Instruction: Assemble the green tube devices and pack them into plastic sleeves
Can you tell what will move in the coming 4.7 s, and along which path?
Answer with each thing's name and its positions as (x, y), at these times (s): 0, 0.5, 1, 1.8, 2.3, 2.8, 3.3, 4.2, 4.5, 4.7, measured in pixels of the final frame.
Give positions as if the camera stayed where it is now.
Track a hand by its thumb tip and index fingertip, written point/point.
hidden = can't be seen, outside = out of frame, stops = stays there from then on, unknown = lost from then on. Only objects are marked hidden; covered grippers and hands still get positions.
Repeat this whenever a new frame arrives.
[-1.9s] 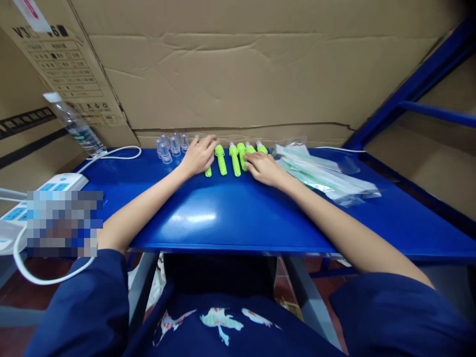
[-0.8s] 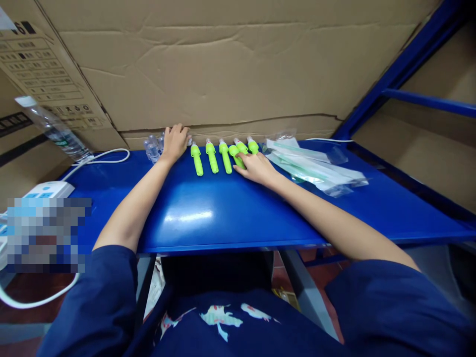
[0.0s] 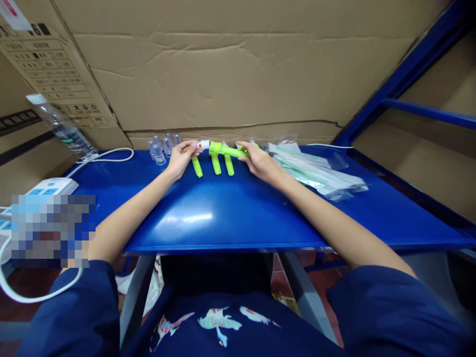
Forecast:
green tube device with white tip: (196, 164) (196, 164) (196, 164) (197, 163) (204, 159) (204, 159) (209, 158) (245, 142) (241, 146) (240, 146)
green tube device with white tip: (225, 150) (227, 149) (225, 159) (241, 159) (236, 161) (234, 159) (234, 157) stops
clear plastic cap: (193, 147) (198, 150) (197, 151) hidden hidden hidden hidden hidden (160, 155) (160, 152)
left hand: (198, 142)/(198, 143) (206, 151)/(204, 148) (208, 151)/(204, 145) (202, 162)/(197, 155) (210, 173)/(208, 155) (209, 168)/(208, 164) (211, 162)/(213, 159) (171, 142)/(173, 132) (166, 149)/(167, 147) (166, 154)/(166, 154)
right hand: (240, 157)/(234, 144) (244, 155)/(236, 148) (235, 171)/(228, 157) (239, 167)/(243, 153) (236, 178)/(235, 162) (234, 174)/(237, 161) (236, 165)/(238, 163) (233, 157)/(241, 163) stops

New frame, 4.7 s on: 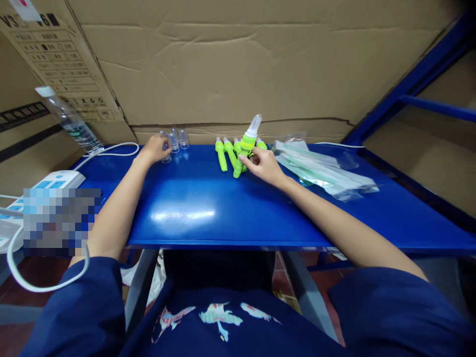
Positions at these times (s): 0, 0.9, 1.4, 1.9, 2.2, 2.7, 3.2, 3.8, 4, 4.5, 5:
green tube device with white tip: (248, 142) (241, 149) (233, 159) (229, 163) (230, 161) (230, 164) (232, 163) (231, 165) (231, 165) (223, 153) (225, 159)
clear plastic cap: (165, 148) (188, 159) (199, 146) (207, 157) (209, 160) (215, 164) (214, 162) (215, 164) (214, 165) (201, 155) (202, 158)
left hand: (171, 149)/(171, 149) (194, 168)/(194, 158) (207, 142)/(203, 142) (219, 164)/(217, 158) (218, 167)/(218, 156) (225, 171)/(224, 157) (221, 169)/(220, 156) (227, 175)/(220, 155) (227, 171)/(220, 157) (212, 159)/(201, 152) (215, 160)/(200, 159)
right hand: (236, 155)/(243, 161) (233, 164)/(235, 156) (240, 170)/(241, 162) (235, 170)/(240, 166) (236, 165)/(242, 158) (240, 158)/(243, 164) (241, 171)/(240, 161) (240, 167)/(237, 165) (239, 165)/(237, 167) (244, 157)/(241, 150) (245, 160)/(242, 159)

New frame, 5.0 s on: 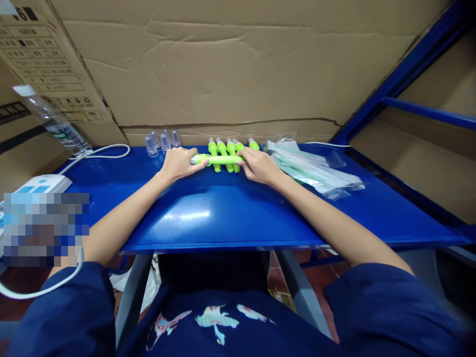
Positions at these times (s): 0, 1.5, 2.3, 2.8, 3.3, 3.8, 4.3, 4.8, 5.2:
green tube device with white tip: (218, 160) (219, 158) (219, 165) (219, 165) (208, 170) (206, 171) (202, 158) stops
clear plastic cap: (196, 160) (197, 159) (197, 163) (198, 163) (205, 151) (205, 151) (201, 142) stops
left hand: (208, 161)/(194, 160) (208, 164)/(193, 158) (208, 168)/(193, 162) (208, 169)/(196, 160) (199, 162)/(202, 156) (211, 187)/(214, 169) (206, 174)/(206, 158) (205, 173)/(205, 158) (179, 149)/(173, 130)
right hand: (238, 161)/(235, 160) (229, 160)/(235, 157) (229, 157)/(241, 170) (228, 160)/(237, 173) (214, 183)/(219, 190) (222, 178)/(216, 168) (222, 183)/(217, 170) (220, 184)/(215, 179) (222, 180)/(217, 176)

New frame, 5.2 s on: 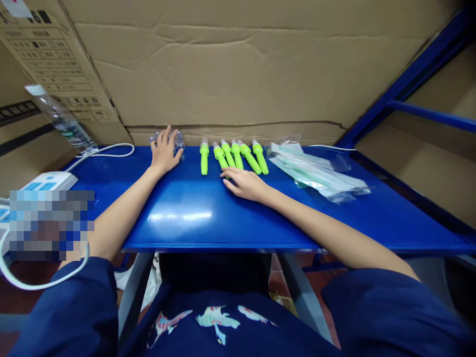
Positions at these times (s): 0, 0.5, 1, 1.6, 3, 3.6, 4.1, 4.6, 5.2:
green tube device with white tip: (221, 159) (222, 159) (226, 166) (228, 170) (250, 133) (235, 152) (231, 156) (231, 160) (232, 168)
clear plastic cap: (170, 144) (171, 144) (171, 144) (173, 143) (192, 145) (200, 148) (202, 150) (202, 154) (208, 163)
left hand: (183, 149)/(177, 130) (178, 148)/(173, 131) (185, 151)/(181, 142) (186, 162)/(180, 145) (202, 149)/(192, 141) (211, 152)/(210, 141) (213, 152)/(212, 147) (215, 155)/(214, 151) (221, 166)/(220, 162)
right hand: (225, 181)/(220, 177) (227, 178)/(223, 171) (225, 174)/(229, 180) (229, 181)/(227, 170) (241, 154)/(247, 140) (244, 160)/(241, 150) (241, 166)/(224, 154) (236, 169)/(226, 158) (236, 173)/(224, 159)

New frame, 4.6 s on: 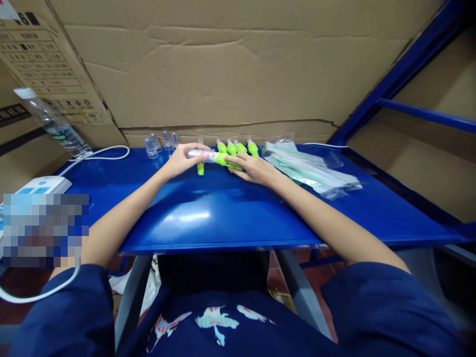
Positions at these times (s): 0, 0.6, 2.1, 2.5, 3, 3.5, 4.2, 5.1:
green tube device with white tip: (227, 160) (228, 168) (228, 155) (228, 151) (225, 152) (224, 156) (225, 157) (217, 175)
clear plastic cap: (198, 155) (204, 164) (196, 153) (194, 153) (191, 153) (198, 153) (196, 154) (207, 160)
left hand: (210, 156)/(209, 152) (216, 166)/(216, 162) (207, 157)/(204, 149) (205, 154)/(203, 148) (203, 151)/(201, 150) (209, 156)/(206, 150) (203, 156)/(203, 149) (206, 162)/(208, 157)
right hand: (232, 169)/(222, 158) (232, 173)/(220, 159) (238, 159)/(237, 154) (235, 155)/(241, 146) (239, 153)/(244, 151) (240, 152)/(247, 166) (236, 146)/(242, 169) (211, 186)/(226, 201)

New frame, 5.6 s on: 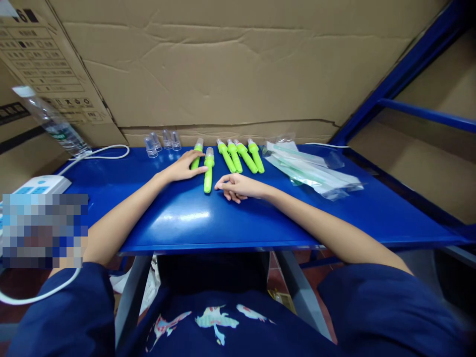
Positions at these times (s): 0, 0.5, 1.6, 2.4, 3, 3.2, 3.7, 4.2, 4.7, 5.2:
green tube device with white tip: (209, 172) (208, 168) (210, 159) stops
green tube device with white tip: (226, 157) (226, 157) (226, 157) (225, 157) (228, 166) (228, 167) (231, 156) (228, 156) (231, 152) (227, 150)
clear plastic cap: (210, 153) (215, 152) (201, 143) (201, 143) (201, 143) (201, 143) (201, 143) hidden hidden hidden
clear plastic cap: (151, 148) (151, 148) hidden (156, 147) (174, 151) (181, 155) (184, 153) (190, 145) (198, 153) (195, 151)
left hand: (207, 171)/(207, 156) (207, 196)/(216, 166) (183, 149)/(180, 135) (161, 147)/(159, 138) (177, 154)/(177, 136) (186, 158)/(185, 146) (189, 154)/(179, 149) (192, 137)/(187, 142) (209, 157)/(205, 146) (207, 154)/(204, 146)
right hand: (213, 187)/(215, 191) (216, 187)/(211, 183) (231, 171)/(226, 164) (228, 174)/(224, 166) (226, 170)/(227, 167) (225, 175)/(227, 169) (231, 168)/(228, 162) (236, 166)/(229, 154) (236, 155)/(238, 148) (239, 153)/(242, 150)

